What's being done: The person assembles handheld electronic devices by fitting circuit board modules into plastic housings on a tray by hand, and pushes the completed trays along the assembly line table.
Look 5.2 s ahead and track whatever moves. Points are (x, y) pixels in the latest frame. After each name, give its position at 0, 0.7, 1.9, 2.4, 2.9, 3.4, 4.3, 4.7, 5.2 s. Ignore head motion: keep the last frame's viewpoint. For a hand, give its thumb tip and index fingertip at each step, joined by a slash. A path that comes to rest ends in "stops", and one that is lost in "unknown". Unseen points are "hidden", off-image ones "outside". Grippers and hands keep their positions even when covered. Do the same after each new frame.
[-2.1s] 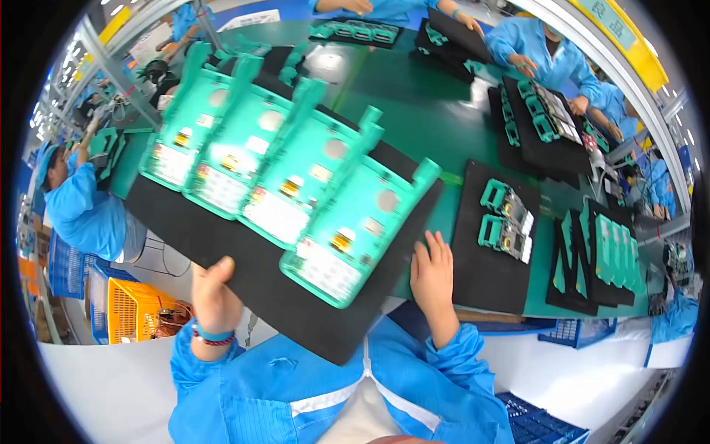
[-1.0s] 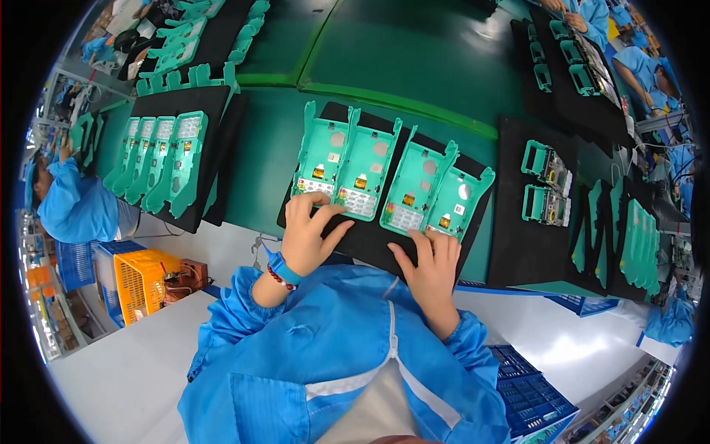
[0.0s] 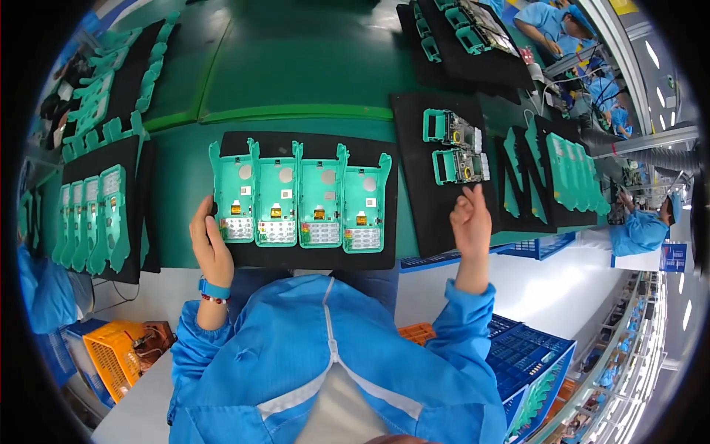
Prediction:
circuit board module with green bracket: (460, 166) (318, 256) (316, 259) (318, 257) (315, 267) (316, 270) (322, 271) (307, 293) (292, 163)
left hand: (210, 218)/(207, 197) (288, 224)/(331, 223) (317, 272)/(316, 234) (325, 284)/(312, 227) (322, 287)/(319, 236) (319, 285)/(318, 240) (320, 308)/(284, 230) (292, 315)/(302, 236) (246, 260)/(242, 244)
right hand: (480, 187)/(463, 189) (347, 269)/(324, 260) (325, 262)/(324, 248) (326, 275)/(334, 251) (324, 274)/(327, 254) (327, 277)/(327, 260) (353, 286)/(350, 276) (329, 326)/(315, 270) (285, 167)/(291, 141)

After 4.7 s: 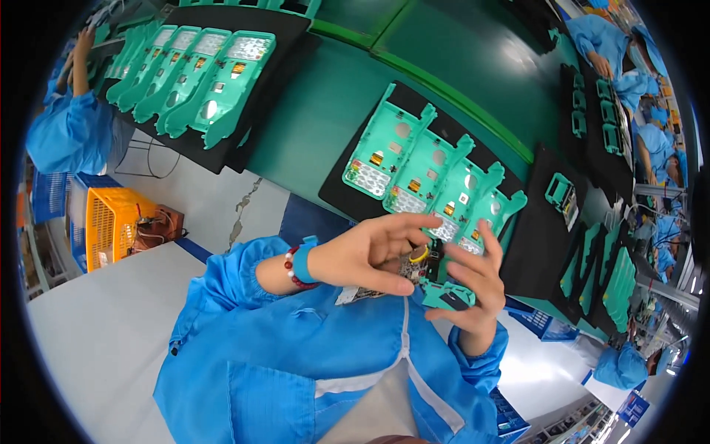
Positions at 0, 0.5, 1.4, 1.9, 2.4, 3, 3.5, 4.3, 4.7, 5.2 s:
green plastic housing: (383, 147) (383, 147) (383, 147) (383, 147) (383, 147) (369, 144) (378, 201) (404, 202) (374, 128) (382, 147)
circuit board module with green bracket: (416, 277) (453, 150) (388, 152) (388, 154) (384, 155) (381, 128) (395, 199) (380, 148) (374, 125) (382, 146)
left hand: (405, 295)/(440, 224) (348, 209)/(358, 194) (345, 216)/(348, 207) (343, 211)/(358, 196) (350, 214)/(362, 196) (322, 187)/(327, 162) (288, 194)/(321, 185) (324, 199)/(361, 183) (331, 189)/(352, 165) (384, 230)/(397, 217)
right hand: (418, 316)/(448, 263) (475, 159)/(492, 141) (393, 129)/(401, 117) (388, 129)/(395, 118) (404, 116)/(416, 96) (441, 161)/(470, 127) (382, 239)/(431, 178) (454, 206)/(449, 182) (536, 225)/(531, 209) (561, 215)/(553, 215)

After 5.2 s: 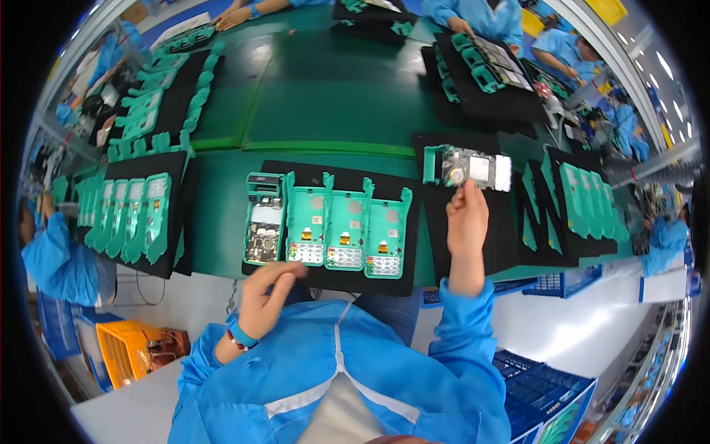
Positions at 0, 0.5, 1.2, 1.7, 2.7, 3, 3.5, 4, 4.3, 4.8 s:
circuit board module with green bracket: (466, 168) (343, 241) (335, 272) (331, 277) (335, 309) (351, 236) (315, 234) (313, 236) stops
left hand: (290, 279)/(299, 266) (337, 263)/(330, 226) (342, 291)/(330, 237) (339, 294)/(328, 240) (324, 313)/(337, 280) (304, 281)/(310, 264) (305, 291)/(299, 289) (302, 291)/(299, 287) (300, 289)/(308, 270) (310, 291)/(311, 270)
right hand: (472, 182)/(465, 187) (377, 279)/(385, 249) (342, 277)/(344, 266) (346, 278)/(347, 268) (349, 327)/(346, 276) (365, 241)/(380, 210) (318, 229)/(325, 202) (310, 230)/(321, 199) (301, 221)/(316, 195) (299, 215)/(313, 195)

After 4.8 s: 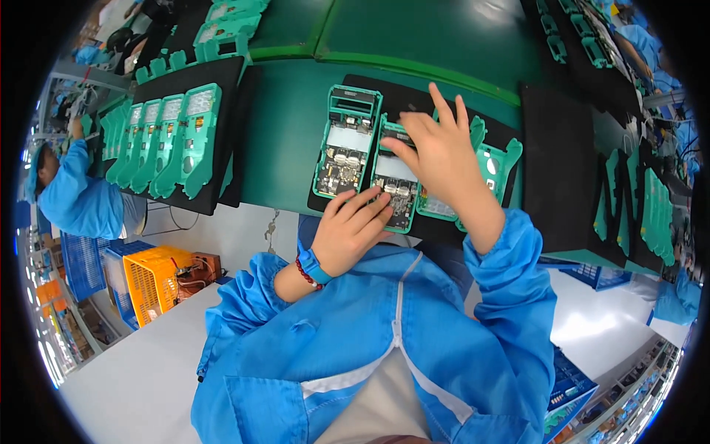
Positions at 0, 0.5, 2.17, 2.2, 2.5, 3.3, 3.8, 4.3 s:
green plastic housing: (396, 178) (396, 178) (397, 173) (385, 166) (352, 157) (345, 159) stops
circuit board module with green bracket: (396, 175) (398, 175) (411, 147) (386, 141) (350, 152) (346, 157) stops
black foam sheet: (558, 169) (558, 169) (558, 169) (558, 169) (512, 183) (521, 199) (486, 309) (518, 304)
left hand: (383, 234)/(391, 211) (383, 233)/(390, 213) (327, 217)/(337, 191) (333, 216)/(339, 191) (335, 207)/(346, 193) (315, 168)/(313, 147) (278, 145)/(271, 117) (281, 143)/(278, 119)
right hand: (388, 144)/(407, 124) (392, 139)/(411, 108) (475, 216)/(506, 182) (487, 213)/(517, 187) (519, 234)/(557, 239) (544, 256)/(551, 252) (488, 345)/(490, 333) (501, 334)/(501, 329)

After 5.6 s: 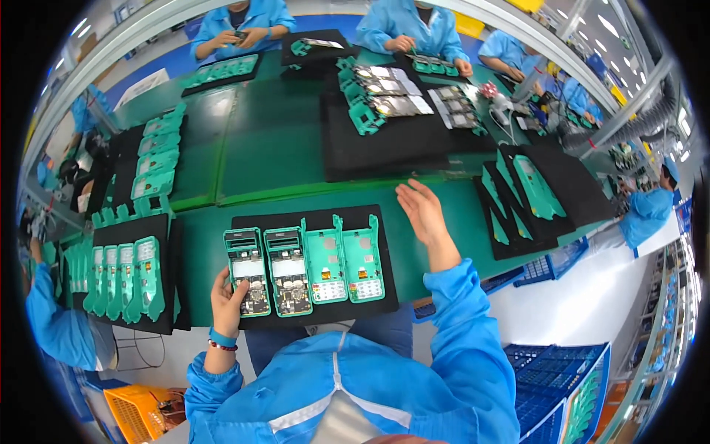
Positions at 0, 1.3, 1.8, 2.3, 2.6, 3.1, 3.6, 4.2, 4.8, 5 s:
black foam tray for housings: (313, 269) (313, 269) (313, 269) (313, 269) (313, 269) (313, 269) (313, 269) (293, 267) (302, 267) (301, 268)
green plastic housing: (362, 262) (362, 262) (362, 262) (362, 262) (362, 262) (366, 265) (366, 263) (357, 249) (345, 243) (349, 241)
stack of black foam trays with circuit modules: (385, 122) (394, 116) (394, 118) (415, 155) (426, 157) (423, 157) (425, 154) (430, 154) (453, 189) hidden
left hand: (245, 285)/(233, 267) (241, 298)/(227, 281) (239, 299)/(224, 281) (241, 298)/(227, 280) (242, 295)/(221, 277) (390, 317)/(397, 288) (397, 304)/(389, 278) (407, 284)/(392, 261) (401, 258)/(389, 226) (419, 262)/(399, 228)
right hand: (410, 190)/(408, 181) (403, 142)/(400, 142) (406, 145)/(409, 144) (445, 190)/(437, 185) (464, 191)/(453, 187) (461, 192)/(451, 189) (465, 186)/(455, 182) (480, 183)/(462, 178) (500, 229)/(485, 226) unknown

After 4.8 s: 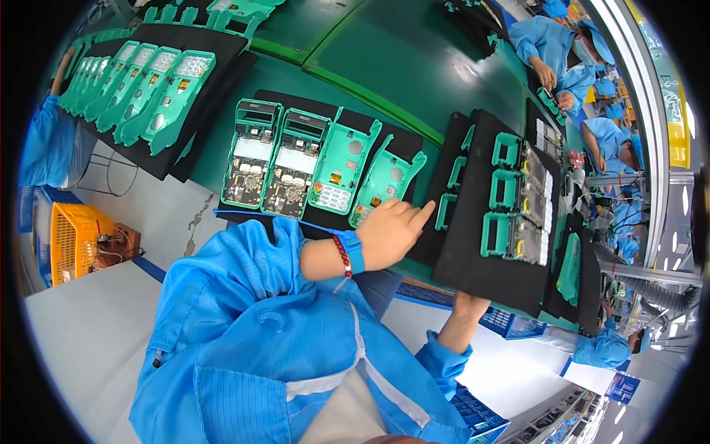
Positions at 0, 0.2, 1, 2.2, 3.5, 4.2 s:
stack of black foam trays with circuit modules: (497, 216) hidden hidden (500, 235) stops
circuit board module with green bracket: (515, 240) (515, 240) (515, 240) (525, 265) (360, 223) (369, 244)
left hand: (416, 236)/(430, 204) (427, 254)/(437, 213) (449, 227)/(452, 211) (387, 256)/(412, 241) (345, 234)/(356, 185) (356, 261)/(360, 206)

